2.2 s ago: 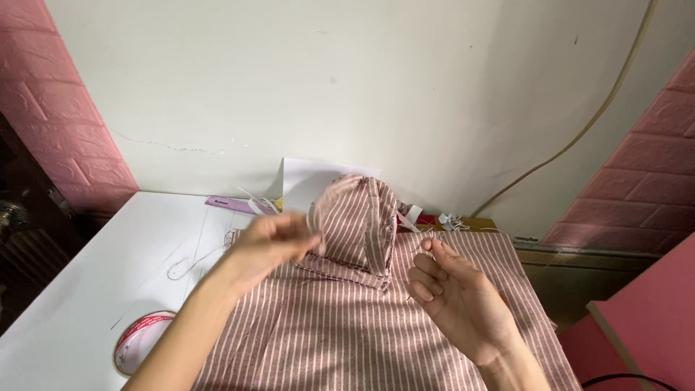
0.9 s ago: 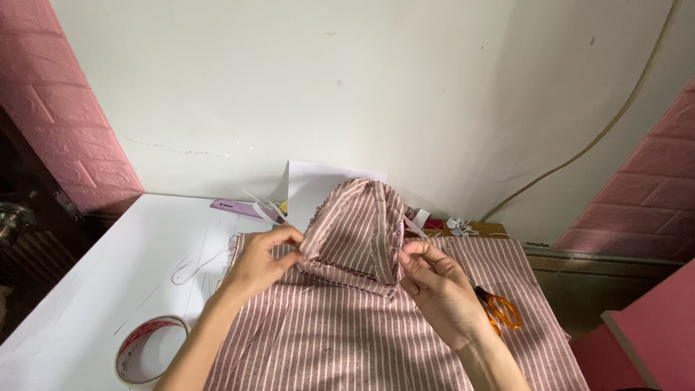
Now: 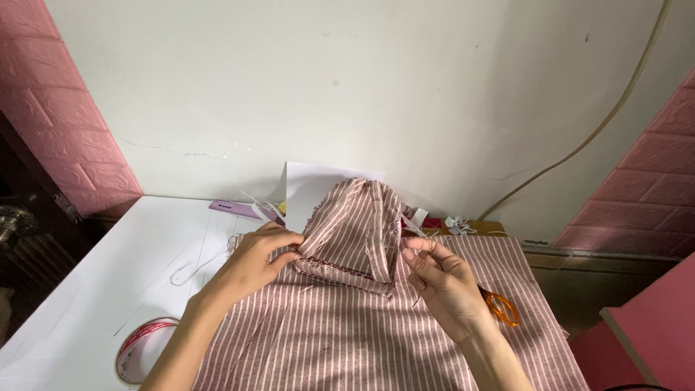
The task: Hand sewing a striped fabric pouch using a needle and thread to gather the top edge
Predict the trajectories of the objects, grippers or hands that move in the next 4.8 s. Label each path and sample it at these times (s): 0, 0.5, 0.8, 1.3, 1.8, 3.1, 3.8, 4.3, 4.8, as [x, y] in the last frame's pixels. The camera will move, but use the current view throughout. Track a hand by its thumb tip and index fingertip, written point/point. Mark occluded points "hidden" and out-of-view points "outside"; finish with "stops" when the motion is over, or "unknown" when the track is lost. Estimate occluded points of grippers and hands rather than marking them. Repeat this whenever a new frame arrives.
small pink striped fabric pouch with straps: [352, 237] [350, 236] [349, 237] [379, 228] [383, 246] [383, 241] [385, 237] [386, 235] [391, 236]
sewing needle with thread: [405, 247] [403, 243] hidden hidden hidden [415, 325] [432, 320] [445, 317] hidden
left hand: [293, 260]/[304, 242] [287, 262]/[292, 257] [292, 262]/[297, 265] [316, 276]/[319, 272] [317, 300]/[322, 289] [396, 333]/[400, 330] [420, 271]/[412, 273] [426, 271]/[413, 273] [413, 290]/[411, 258]
right hand: [409, 258]/[411, 245] [413, 248]/[405, 244] [385, 205]/[382, 222] [417, 199]/[415, 193] [421, 300]/[414, 297] [414, 352]/[420, 328] [427, 300]/[425, 288] [426, 303]/[428, 286] [429, 302]/[430, 291]

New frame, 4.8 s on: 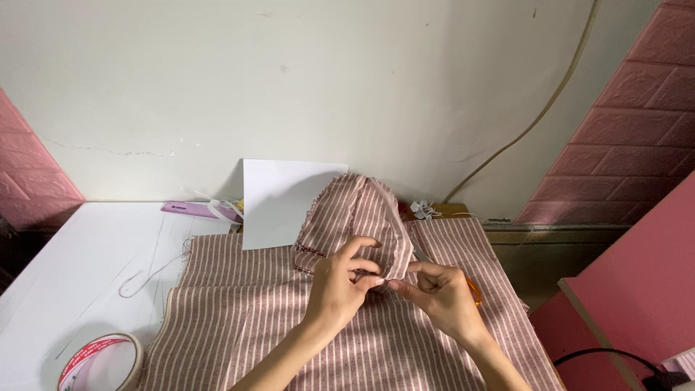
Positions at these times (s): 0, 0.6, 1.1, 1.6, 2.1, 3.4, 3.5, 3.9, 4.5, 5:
small pink striped fabric pouch with straps: [354, 226] [353, 228] [349, 232] [342, 250] stops
left hand: [379, 278]/[376, 247] [379, 278]/[381, 267] [374, 298]/[370, 294] [348, 336]/[345, 342] [326, 350]/[312, 353] [275, 336]/[273, 346] [269, 331]/[270, 332] [273, 321]/[273, 316] [262, 330]/[263, 326] [270, 323]/[274, 329]
right hand: [395, 289]/[396, 278] [406, 284]/[400, 279] [389, 307]/[385, 300] [377, 329]/[392, 339] [379, 328]/[382, 326] [379, 326]/[400, 332] [380, 326]/[403, 331] [377, 326]/[388, 331] [379, 324]/[382, 323] [378, 323]/[382, 324]

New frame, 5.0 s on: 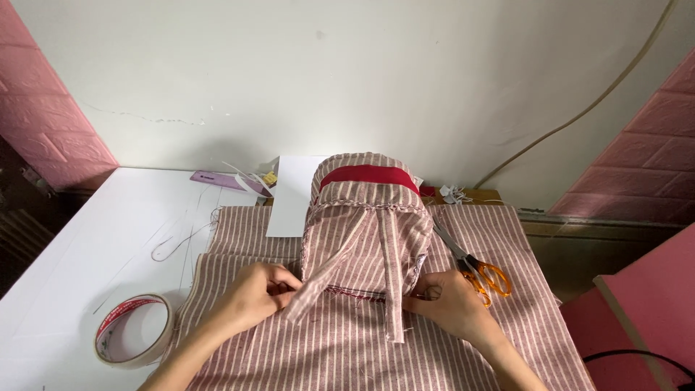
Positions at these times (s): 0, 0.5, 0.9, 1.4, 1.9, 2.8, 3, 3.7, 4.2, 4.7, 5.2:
small pink striped fabric pouch with straps: [365, 228] [364, 229] [363, 228] [363, 228] [362, 228] [354, 225] [360, 225] [366, 208] [362, 206] [361, 209] [360, 203]
left hand: [295, 294]/[299, 300] [299, 292]/[298, 282] [305, 290]/[298, 277] [308, 293]/[297, 282] [331, 322]/[316, 299] [380, 312]/[387, 313] [382, 308]/[386, 302] [359, 271]/[353, 266] [335, 267]/[331, 255] [357, 278]/[347, 268] [334, 249]/[337, 242]
right hand: [403, 304]/[406, 305] [401, 304]/[405, 304] [401, 305]/[407, 307] [401, 305]/[405, 305] [402, 306]/[407, 307] [402, 308]/[402, 304] [403, 306]/[403, 305] [416, 288]/[415, 280] [426, 247]/[424, 247] [447, 198]/[450, 197] [352, 230]/[345, 231]

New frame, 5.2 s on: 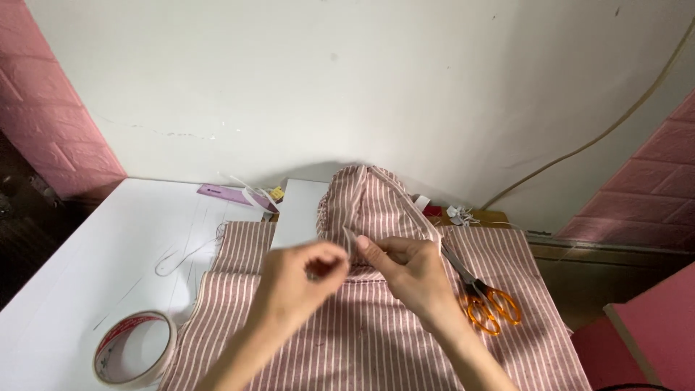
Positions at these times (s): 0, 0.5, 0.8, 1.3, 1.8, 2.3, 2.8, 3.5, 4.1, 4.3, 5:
left hand: [344, 267]/[347, 260] [343, 209]/[337, 240] [362, 217]/[357, 219] [360, 226]/[352, 229] [365, 246]/[364, 246] [355, 262]/[353, 253] [353, 242]/[348, 241] [346, 251]/[343, 246] [333, 260]/[334, 249] [330, 264]/[334, 253] [330, 271]/[331, 252]
right hand: [364, 249]/[356, 250] [369, 249]/[364, 258] [370, 237]/[367, 246] [365, 199]/[365, 201] [367, 184]/[367, 189] [362, 206]/[365, 218] [344, 227]/[352, 234] [369, 236]/[373, 228] [404, 242]/[396, 237] [368, 265]/[365, 266] [400, 255]/[380, 259]

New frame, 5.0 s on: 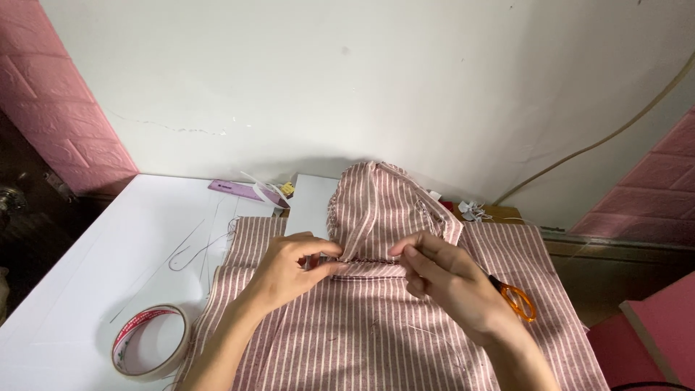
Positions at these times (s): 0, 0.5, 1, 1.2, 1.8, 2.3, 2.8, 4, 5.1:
sewing needle with thread: [395, 253] [370, 284] [352, 288] [359, 276] [353, 278] [354, 275] [355, 274] [351, 273] [350, 269]
left hand: [341, 268]/[341, 249] [343, 270]/[336, 257] [340, 273]/[336, 264] [336, 271]/[336, 264] [341, 277]/[330, 268] [341, 267]/[341, 257] [343, 272]/[340, 259] [343, 274]/[339, 268] [338, 274]/[336, 261]
right hand: [411, 252]/[391, 256] [374, 298]/[377, 301] [355, 305]/[357, 306] [361, 296]/[360, 294] [352, 292]/[349, 286] [354, 294]/[352, 288] [354, 293]/[352, 287] [354, 291]/[346, 280] [351, 282]/[346, 281]

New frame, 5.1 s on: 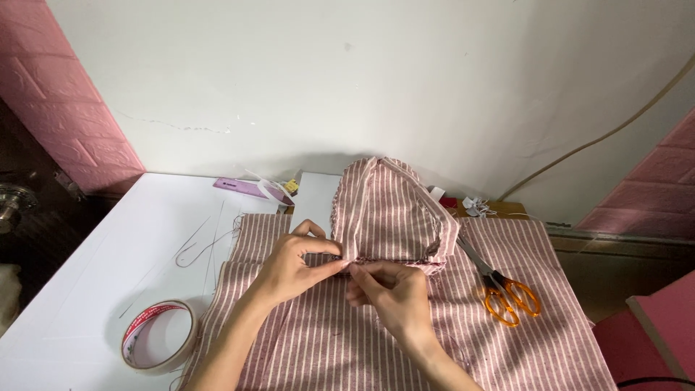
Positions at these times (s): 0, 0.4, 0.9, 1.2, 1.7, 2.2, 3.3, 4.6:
sewing needle with thread: [354, 264] [352, 245] [413, 225] [415, 227] [522, 178] [360, 278] [349, 267] [353, 263]
right hand: [355, 276]/[351, 276] [351, 251]/[351, 249] [401, 225]/[401, 226] [433, 220]/[424, 227] [544, 175]/[527, 190] [365, 295]/[357, 295] [351, 280]/[348, 276] [355, 274]/[356, 267]

